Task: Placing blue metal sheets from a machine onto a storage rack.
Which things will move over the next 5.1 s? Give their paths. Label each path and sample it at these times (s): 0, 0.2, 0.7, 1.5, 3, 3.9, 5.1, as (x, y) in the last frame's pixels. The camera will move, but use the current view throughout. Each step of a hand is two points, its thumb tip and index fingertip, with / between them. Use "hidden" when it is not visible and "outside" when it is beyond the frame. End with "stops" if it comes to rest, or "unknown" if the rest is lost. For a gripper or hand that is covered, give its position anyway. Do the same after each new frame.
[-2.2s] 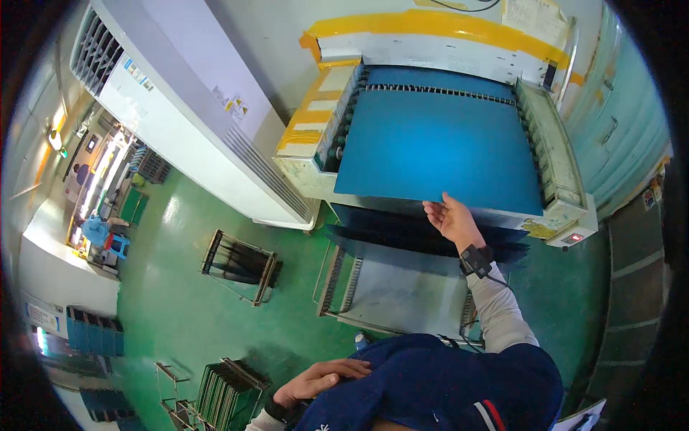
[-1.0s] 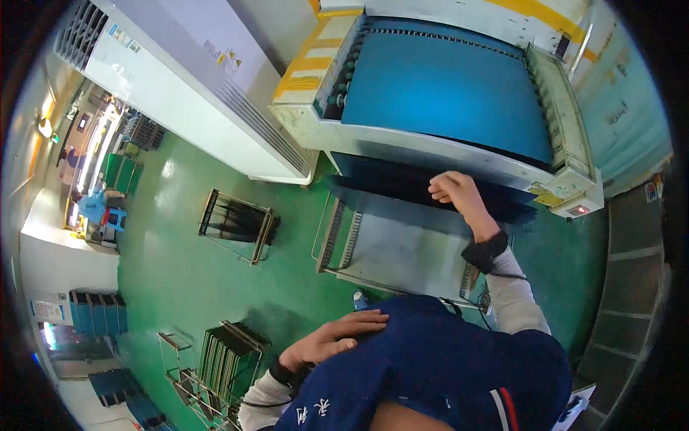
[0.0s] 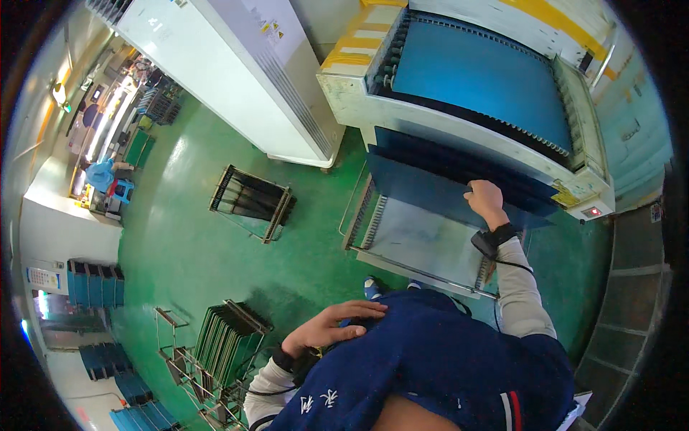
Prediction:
left hand: (366, 332)/(381, 317) (363, 333)/(379, 314) (355, 338)/(370, 327) (372, 333)/(390, 324) (306, 268)/(320, 257) (319, 287)/(327, 287) (334, 366)/(334, 367)
right hand: (467, 195)/(473, 192) (466, 195)/(471, 190) (463, 198)/(468, 194) (461, 195)/(463, 195) (467, 183)/(472, 170) (471, 181)/(479, 167) (469, 180)/(477, 166)

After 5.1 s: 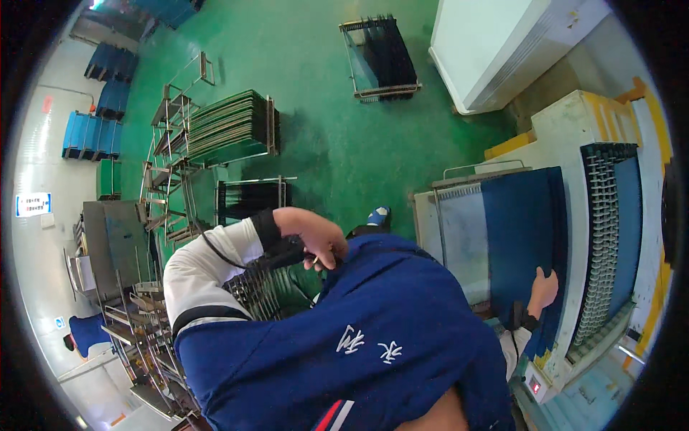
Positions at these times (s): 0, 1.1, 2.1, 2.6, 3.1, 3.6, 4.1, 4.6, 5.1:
blue metal sheet: (519, 248) (524, 242) (540, 272) (602, 283) (615, 284) (604, 286) (608, 276) stops
left hand: (337, 267)/(332, 265) (333, 277)/(337, 266) (326, 248)/(331, 242) (344, 243)/(348, 236) (379, 244)/(381, 235) (398, 244)/(399, 235) (403, 245)/(402, 235) (404, 248)/(402, 239) (399, 248)/(398, 240)
right hand: (541, 270)/(553, 271) (535, 271)/(546, 270) (531, 272)/(532, 277) (579, 338)/(583, 336) (563, 331)/(573, 328) (563, 302)/(562, 299) (573, 289)/(569, 289) (574, 289)/(572, 286) (576, 285)/(573, 284)

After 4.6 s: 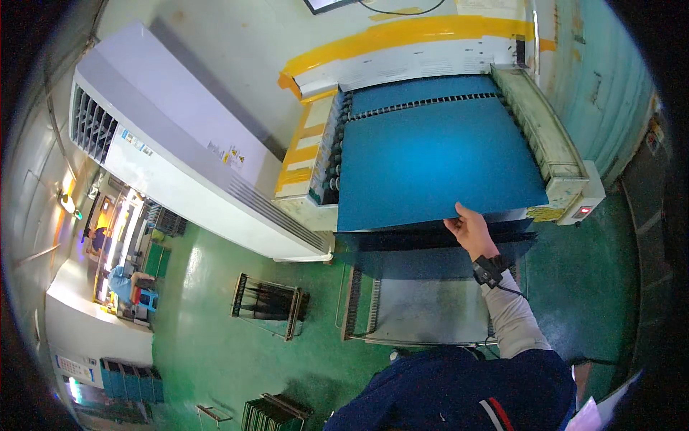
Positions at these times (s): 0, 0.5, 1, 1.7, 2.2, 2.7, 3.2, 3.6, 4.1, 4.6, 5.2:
blue metal sheet: (437, 163) (437, 158) (435, 155) (394, 161) stops
blue metal sheet: (428, 264) (428, 264) (428, 264) (422, 270) (417, 263) stops
left hand: (358, 391)/(357, 387) (358, 394)/(357, 390) (352, 407)/(352, 402) (362, 370)/(366, 370) (363, 382)/(364, 385) (361, 376)/(365, 378) (367, 376)/(370, 378) stops
right hand: (460, 204)/(457, 208) (458, 200)/(457, 204) (457, 197)/(451, 205) (442, 263)/(446, 258) (450, 252)/(453, 242) (449, 249)/(450, 231) stops

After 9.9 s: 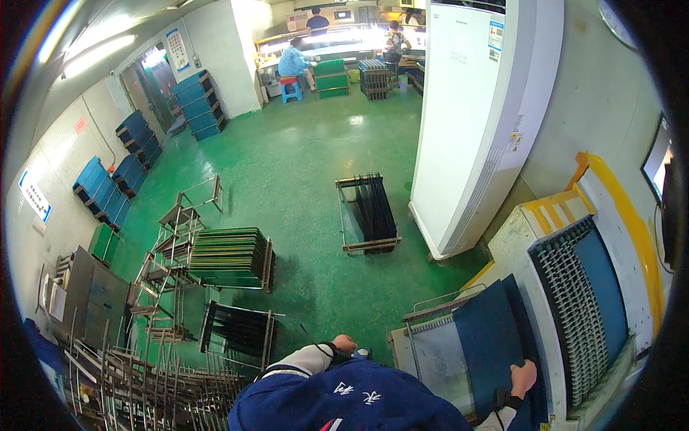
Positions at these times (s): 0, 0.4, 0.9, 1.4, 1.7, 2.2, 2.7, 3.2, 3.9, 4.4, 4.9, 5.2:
blue metal sheet: (491, 349) (491, 349) (491, 348) (491, 348) (492, 349) (491, 348) (492, 349) (493, 349) (512, 342) (580, 327) (603, 316) (599, 324)
right hand: (514, 370)/(526, 364) (514, 369)/(525, 365) (514, 368)/(525, 364) (514, 369)/(525, 364) (515, 370)/(525, 365) (515, 370)/(525, 366) (515, 370)/(526, 366) (516, 370)/(527, 365) (513, 365)/(521, 364) (573, 386)/(577, 386) (572, 370)/(572, 368) (564, 349)/(562, 350)

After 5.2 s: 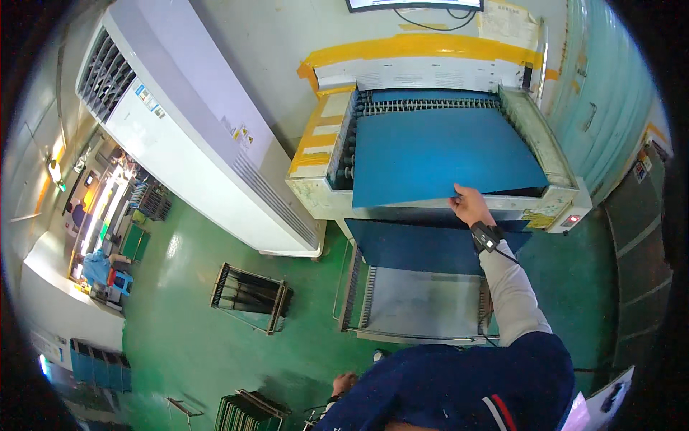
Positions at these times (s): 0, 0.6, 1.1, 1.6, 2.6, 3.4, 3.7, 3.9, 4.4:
right hand: (456, 183)/(456, 185) (450, 177)/(443, 185) (441, 216)/(443, 218) (450, 243)/(452, 237) (445, 252)/(443, 235) (448, 260)/(446, 234) (449, 262)/(448, 239) (470, 257)/(475, 231) (494, 262)/(504, 236)

